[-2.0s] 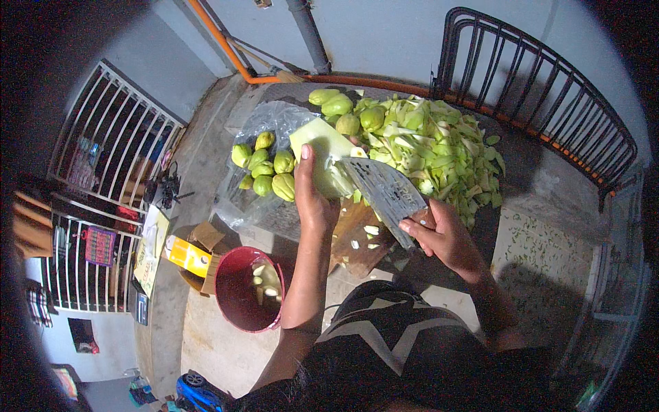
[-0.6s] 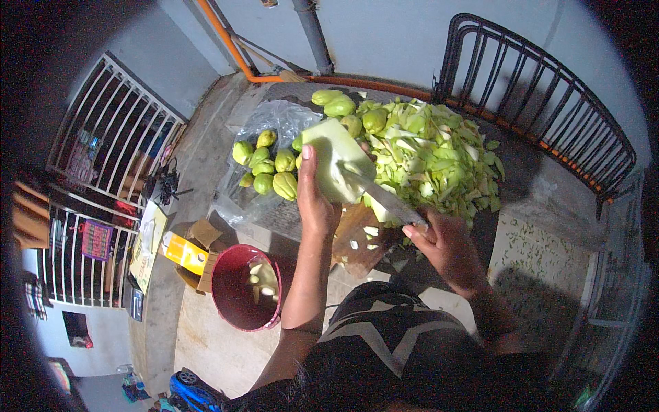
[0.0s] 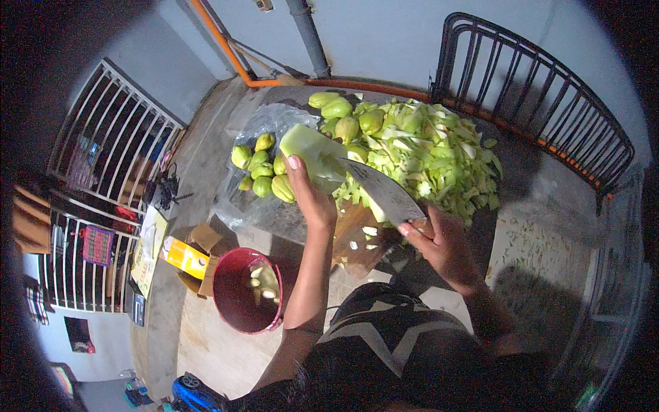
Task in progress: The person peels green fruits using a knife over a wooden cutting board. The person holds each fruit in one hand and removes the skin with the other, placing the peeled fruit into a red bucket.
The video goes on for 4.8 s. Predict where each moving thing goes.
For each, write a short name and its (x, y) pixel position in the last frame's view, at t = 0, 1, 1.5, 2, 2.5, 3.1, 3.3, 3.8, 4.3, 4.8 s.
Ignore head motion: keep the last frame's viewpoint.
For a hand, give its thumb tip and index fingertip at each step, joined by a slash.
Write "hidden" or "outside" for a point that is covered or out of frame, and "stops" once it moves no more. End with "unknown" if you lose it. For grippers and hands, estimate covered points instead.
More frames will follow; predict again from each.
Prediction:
metal cleaver: (385, 196) (408, 202) (400, 216) (419, 232) (410, 245) (434, 213) (397, 198) (381, 195) (416, 177) (369, 195)
peeled chayote half: (313, 158) (283, 179) (280, 248) hidden hidden hidden hidden hidden hidden hidden
peeled chayote half: (378, 210) (378, 210) (378, 210) (378, 210) (380, 194) (387, 185) (383, 182) (361, 197) (346, 186) (339, 186)
left hand: (287, 158)/(302, 138) (245, 189)/(270, 158) (255, 252)/(268, 239) (291, 230)/(293, 226) (391, 205)/(369, 193) (392, 202)/(378, 192) (386, 202)/(376, 185) (369, 203)/(357, 191) (361, 193)/(345, 182) (343, 205)/(335, 186)
right hand: (404, 230)/(414, 216) (410, 229)/(416, 230) (411, 240)/(420, 241) (425, 253)/(433, 252) (426, 262)/(430, 249) (439, 227)/(443, 223) (419, 216)/(421, 208) (404, 215)/(399, 199) (419, 185)/(421, 176) (399, 212)/(392, 196)

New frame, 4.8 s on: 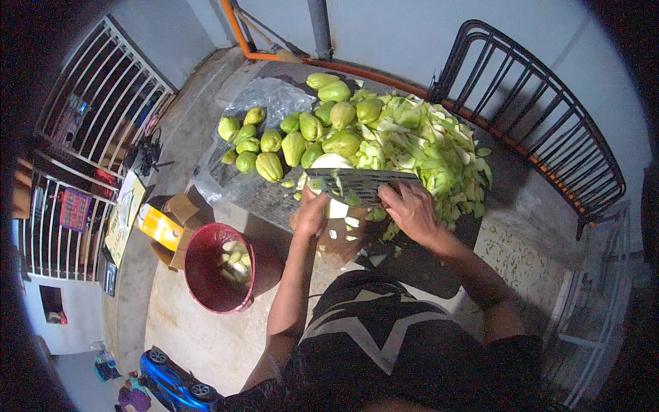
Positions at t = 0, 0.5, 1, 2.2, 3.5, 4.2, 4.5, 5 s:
metal cleaver: (358, 186) (404, 165) (386, 188) (425, 158) (367, 205) (371, 206) (366, 206) (365, 212)
peeled chayote half: (332, 175) (338, 188) (332, 174) (400, 205) (294, 173) (301, 170) (300, 169) (308, 173)
left hand: (328, 193)/(323, 172) (344, 192)/(335, 173) (299, 158)/(322, 151) (369, 198)/(385, 192) (267, 169)/(293, 151) (278, 161)/(299, 146) (278, 163)/(297, 148) (289, 162)/(307, 153)
right hand: (387, 208)/(382, 191) (408, 174)/(412, 162) (401, 208)/(406, 208) (422, 179)/(424, 181) (383, 227)/(392, 233) (387, 230)/(398, 232) (382, 228)/(394, 239) (382, 231)/(397, 242)

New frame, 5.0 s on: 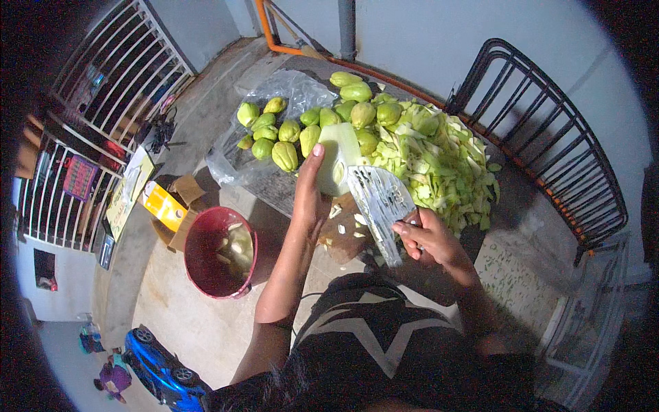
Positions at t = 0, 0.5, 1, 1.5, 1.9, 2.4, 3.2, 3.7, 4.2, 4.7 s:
metal cleaver: (382, 206) (380, 207) (379, 212) (377, 213) (381, 213) (388, 209) (390, 206) (389, 205) (385, 200) (357, 213)
peeled chayote half: (337, 158) (335, 159) (333, 168) (331, 172) (331, 173) (330, 172) (334, 171) (342, 168) (325, 161) (305, 161)
left hand: (315, 147)/(331, 142) (314, 157)/(328, 147) (321, 157)/(340, 146) (319, 163)/(330, 153) (311, 161)/(334, 147) (296, 159)/(326, 143) (309, 154)/(329, 148) (323, 149)/(339, 147) (293, 152)/(312, 140) (282, 176)/(280, 142)
right hand: (397, 225)/(409, 238) (394, 228)/(412, 248) (395, 230)/(414, 248) (390, 238)/(393, 233) (395, 240)/(396, 231) (404, 238)/(407, 221) (406, 235)/(413, 233) (401, 226)/(406, 222) (399, 226)/(406, 222) (381, 246)/(391, 230)

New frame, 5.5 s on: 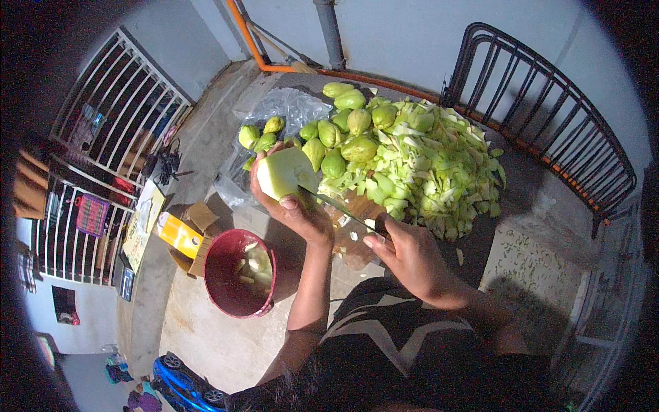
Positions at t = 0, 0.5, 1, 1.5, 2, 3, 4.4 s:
metal cleaver: (342, 210) (339, 207) (343, 200) (373, 201) (371, 204) (365, 203) (367, 191)
peeled chayote half: (287, 174) (289, 173) (290, 174) (290, 162) (302, 156) stops
left hand: (282, 199)/(258, 159) (273, 191)/(262, 162) (266, 186)/(274, 160) (248, 163)/(274, 134) (262, 156)/(288, 135) (275, 150)/(300, 135) (271, 154)/(296, 133)
right hand: (369, 239)/(378, 226) (370, 235)/(383, 227) (365, 224)/(360, 208) (394, 224)/(403, 225) (392, 227)/(411, 241) (384, 224)/(407, 237) (383, 213)/(389, 214)

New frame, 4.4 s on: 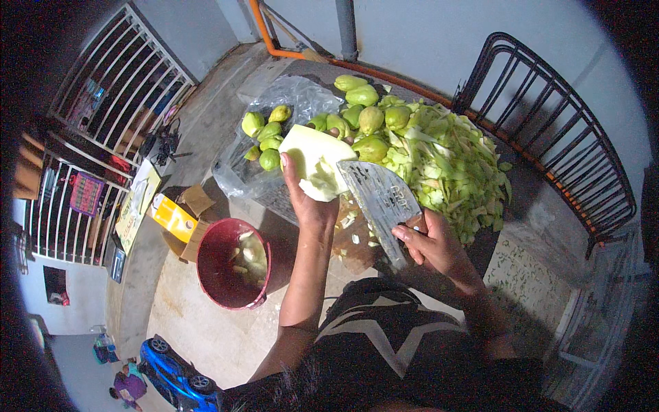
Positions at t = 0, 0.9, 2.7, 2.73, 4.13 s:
metal cleaver: (381, 203) (362, 198) (375, 195) (383, 191) (367, 241)
left hand: (282, 155)/(309, 132) (304, 154)/(312, 144) (287, 163)/(301, 146) (283, 163)/(298, 144) (230, 259)/(237, 254)
right hand: (396, 229)/(401, 229) (392, 232)/(397, 215) (386, 220)/(390, 214) (392, 217)/(397, 211) (375, 256)/(383, 247)

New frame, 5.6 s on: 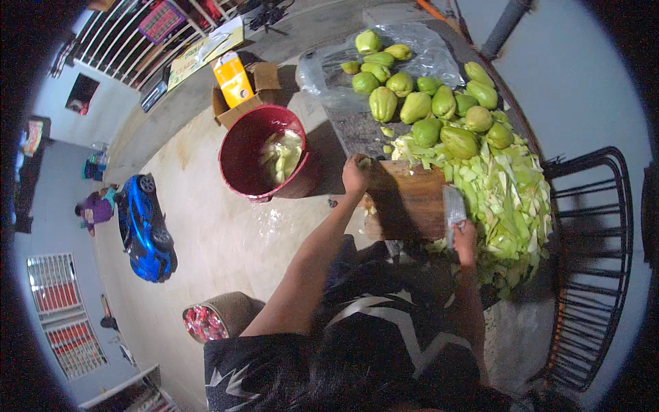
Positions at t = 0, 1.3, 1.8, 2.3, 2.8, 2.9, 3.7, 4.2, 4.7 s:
metal cleaver: (454, 210) (448, 241) (439, 230) (435, 222) (440, 212) (434, 210) (425, 212) (433, 210) (429, 205)
large unpeeled green chayote: (459, 142) (460, 152) (415, 195) (411, 194) (410, 201) (408, 203) (410, 204) (407, 202) (398, 202)
left hand: (370, 165)/(366, 159) (452, 167)/(461, 139) (397, 197)/(424, 187) (413, 209)/(409, 169) (401, 217)/(408, 182) (398, 219)/(408, 186) (396, 221)/(412, 189) (397, 220)/(407, 187) (398, 219)/(397, 186)
right hand: (452, 224)/(457, 227) (438, 263)/(445, 267) (435, 245)/(439, 248) (432, 237)/(436, 243) (435, 230)/(442, 232) (431, 229)/(440, 232) (422, 230)/(429, 231) (429, 227)/(435, 228) (429, 224)/(436, 223)

